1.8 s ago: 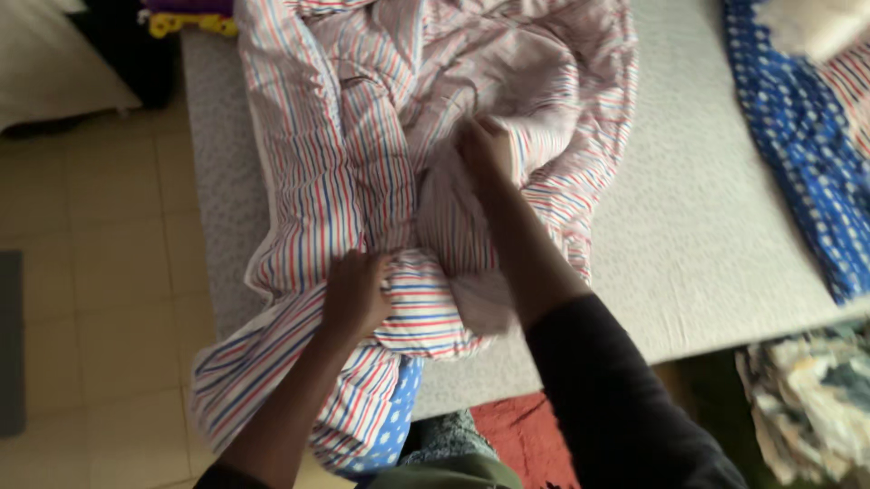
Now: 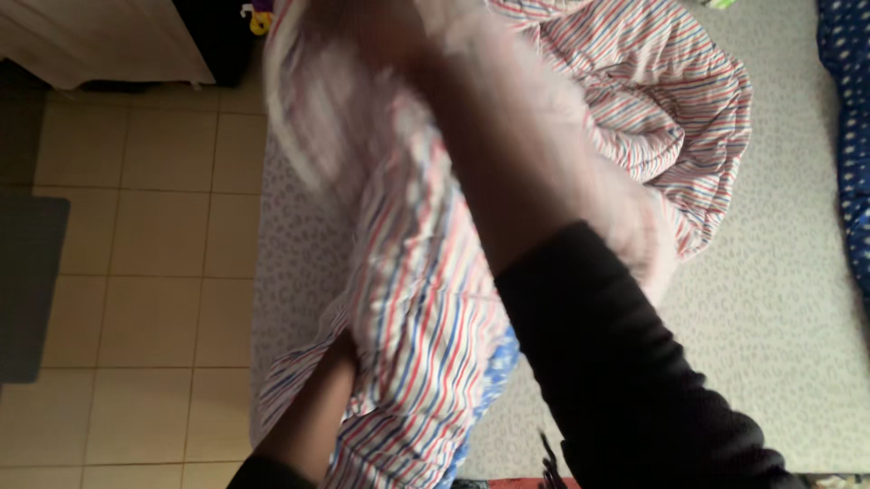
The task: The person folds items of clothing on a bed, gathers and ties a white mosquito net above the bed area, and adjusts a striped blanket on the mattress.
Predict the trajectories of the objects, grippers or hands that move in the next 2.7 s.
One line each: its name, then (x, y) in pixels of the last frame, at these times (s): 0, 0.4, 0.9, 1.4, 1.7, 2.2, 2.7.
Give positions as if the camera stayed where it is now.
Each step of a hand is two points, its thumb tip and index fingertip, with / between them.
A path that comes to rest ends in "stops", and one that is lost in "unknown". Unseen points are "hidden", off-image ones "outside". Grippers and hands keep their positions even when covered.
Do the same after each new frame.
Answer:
striped blanket with blue dotted side: (483, 224) (465, 210) (481, 202) (465, 189) (469, 190) (514, 222) (516, 239)
left hand: (411, 307)/(403, 287) (335, 285)/(326, 274) (395, 273)/(382, 260) (405, 290)/(376, 269) (403, 244)/(378, 231) (537, 416)/(551, 375) (485, 237)/(467, 234)

